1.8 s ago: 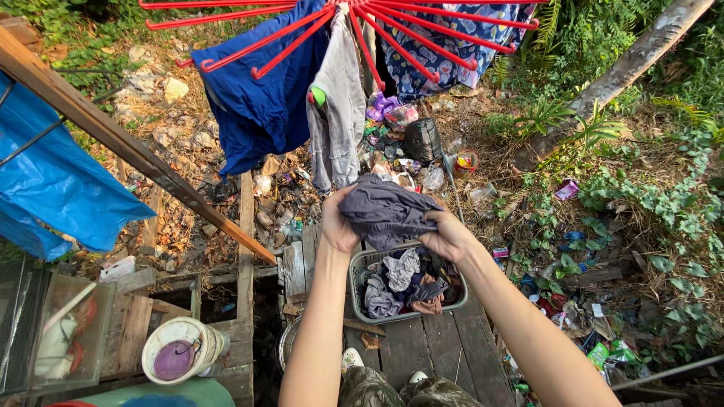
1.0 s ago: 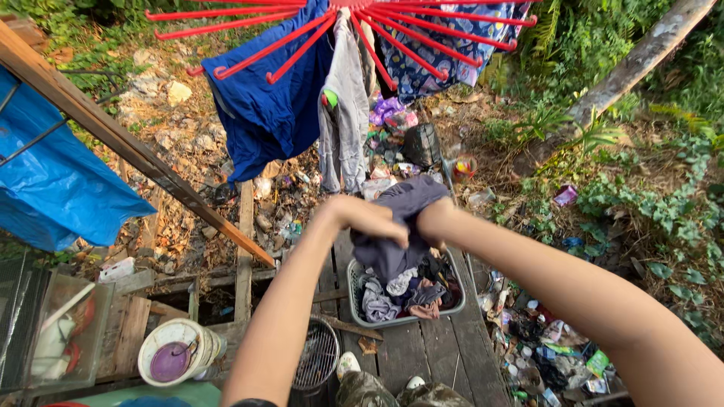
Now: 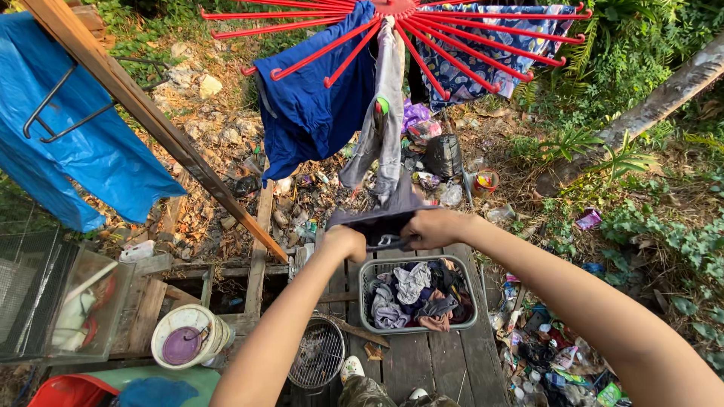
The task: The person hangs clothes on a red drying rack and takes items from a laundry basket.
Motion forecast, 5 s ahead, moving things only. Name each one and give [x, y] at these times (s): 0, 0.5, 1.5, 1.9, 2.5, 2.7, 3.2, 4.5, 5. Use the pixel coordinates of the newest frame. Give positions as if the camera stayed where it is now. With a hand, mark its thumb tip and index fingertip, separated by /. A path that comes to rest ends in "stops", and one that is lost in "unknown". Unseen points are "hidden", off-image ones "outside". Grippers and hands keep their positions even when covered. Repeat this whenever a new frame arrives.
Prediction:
dark gray underwear: [385, 220] [297, 250] [220, 211] [198, 175] [210, 94] [259, 83] [315, 74] [283, 48] [283, 48]
left hand: [375, 258]/[353, 246] [240, 204]/[264, 195] [121, 191]/[162, 197] [81, 185]/[110, 165] [140, 76]/[139, 59] [204, 67]/[206, 54] [281, 68]/[279, 73] [257, 165]/[251, 163] [374, 279]/[375, 275]
right hand: [414, 247]/[408, 238] [385, 197]/[377, 220] [253, 125]/[262, 139] [220, 79]/[235, 76] [261, 13]/[271, 25] [314, 14]/[323, 24] [368, 22]/[373, 28] [464, 44]/[452, 42] [537, 193]/[533, 190]

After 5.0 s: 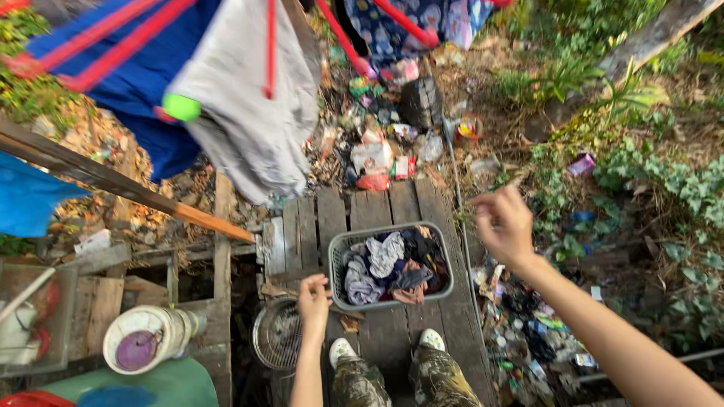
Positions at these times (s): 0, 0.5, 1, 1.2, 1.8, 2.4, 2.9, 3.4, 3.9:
whitish gray underwear: [385, 253] [385, 253] [373, 232] [371, 236] [359, 237] [395, 200] [427, 238] [432, 254] [412, 225]
left hand: [319, 286]/[320, 280] [373, 301]/[373, 301] [365, 276]/[366, 277] [363, 265]/[365, 265] [349, 237]/[356, 243] [396, 226]/[392, 214] [400, 234]/[401, 220] [390, 190]/[413, 199] [375, 196]/[382, 190]
right hand: [482, 206]/[477, 202] [424, 276]/[421, 274] [383, 247]/[381, 241] [381, 246]/[378, 242] [367, 259]/[367, 255] [407, 196]/[405, 196] [420, 213]/[430, 216] [444, 137]/[449, 137] [444, 146]/[436, 149]

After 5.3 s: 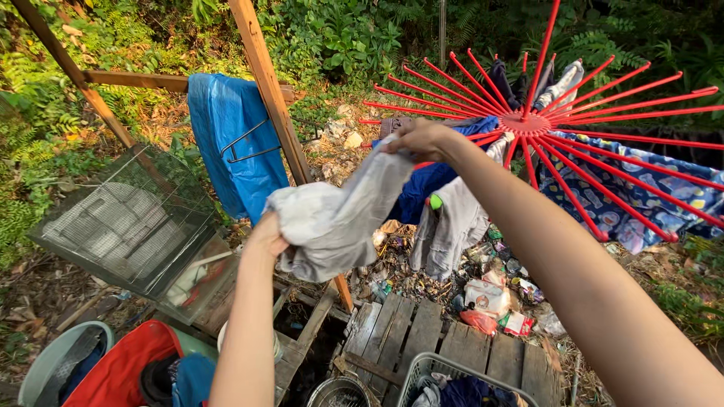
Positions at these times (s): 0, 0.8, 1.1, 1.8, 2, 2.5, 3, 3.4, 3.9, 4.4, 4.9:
whitish gray underwear: [334, 220] [409, 185] [430, 180] [441, 181] [429, 204] stops
navy tank top: [466, 393] [466, 393] [466, 393] [466, 393] [466, 393] [466, 393] [466, 393] [466, 393] [472, 378] [469, 387] [459, 402]
left hand: [300, 199]/[309, 194] [389, 178]/[402, 173] [409, 187]/[405, 200] [409, 175]/[395, 192] [402, 172]/[394, 184] [392, 233]/[403, 240] [430, 347]/[436, 356] [436, 382]/[437, 386] [451, 395]/[454, 402] [446, 387]/[449, 393] [437, 372]/[448, 381]
right hand: [384, 150]/[390, 144] [478, 120]/[481, 122] [485, 136]/[485, 131] [485, 156]/[475, 145] [470, 158]/[463, 144] [485, 254]/[483, 250] [503, 355]/[498, 352] [482, 398]/[479, 398] [460, 393]/[460, 374] [466, 390]/[464, 381] [445, 374]/[442, 371]

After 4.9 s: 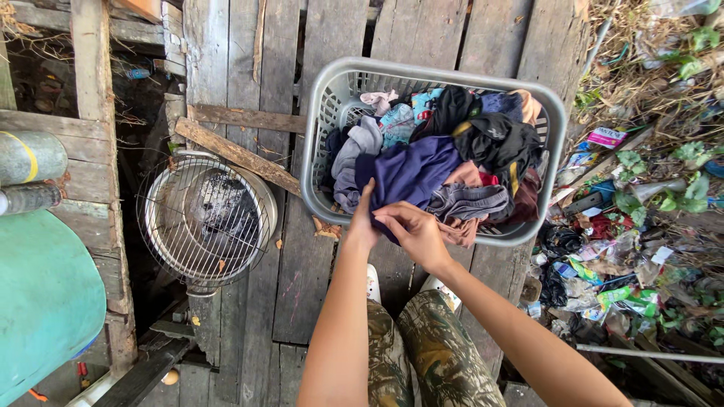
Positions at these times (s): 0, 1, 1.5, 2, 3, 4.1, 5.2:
navy tank top: [407, 175] [438, 268] [414, 396] outside outside hidden hidden
left hand: [370, 181]/[390, 185] outside/[326, 388] outside outside unknown
right hand: [384, 217]/[379, 213] outside unknown

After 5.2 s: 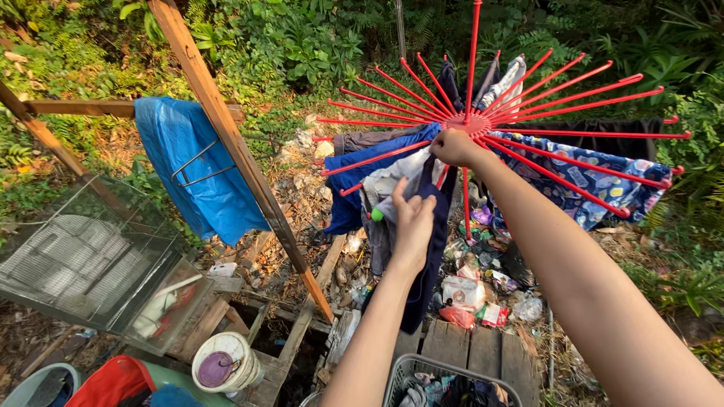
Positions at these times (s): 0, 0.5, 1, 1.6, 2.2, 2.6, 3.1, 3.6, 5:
navy tank top: [430, 243] [435, 255] [430, 215] [410, 240] stops
left hand: [431, 198]/[406, 180] [427, 201]/[418, 196] [438, 222]/[435, 208] [449, 218]/[446, 209] [443, 278]/[441, 261] [464, 318]/[466, 313] [451, 367]/[452, 364] [448, 367]/[449, 367] [421, 350]/[420, 354]
right hand: [433, 149]/[434, 147] [444, 158]/[441, 155] [432, 204]/[430, 198] [484, 202]/[481, 195] [499, 274]/[504, 257] [505, 322]/[501, 320] [498, 378]/[495, 379] [474, 363]/[495, 350] [480, 354]/[477, 355]

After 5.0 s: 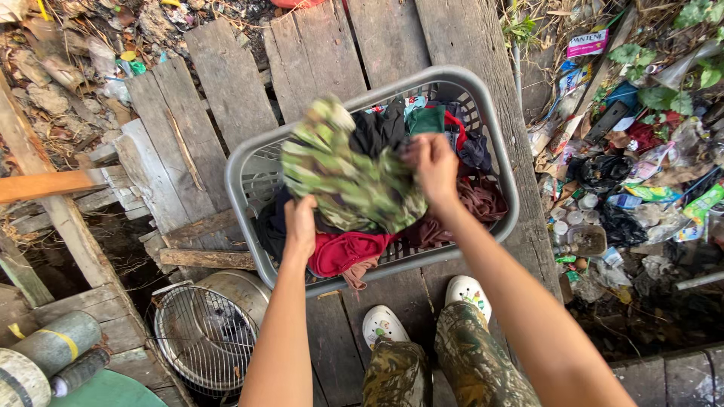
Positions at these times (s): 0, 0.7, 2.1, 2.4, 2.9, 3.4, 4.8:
green camouflage underwear: [345, 172] [320, 178] hidden outside outside outside hidden
gray underwear with teal waistband: hidden hidden [406, 347] [415, 380] outside hidden hidden
left hand: [313, 196]/[317, 196] [300, 211]/[261, 178] [353, 312]/[364, 283] [383, 338]/[395, 308] outside unknown
right hand: [421, 138]/[415, 141] [420, 212]/[424, 204] outside/[718, 387] outside/[675, 393] unknown

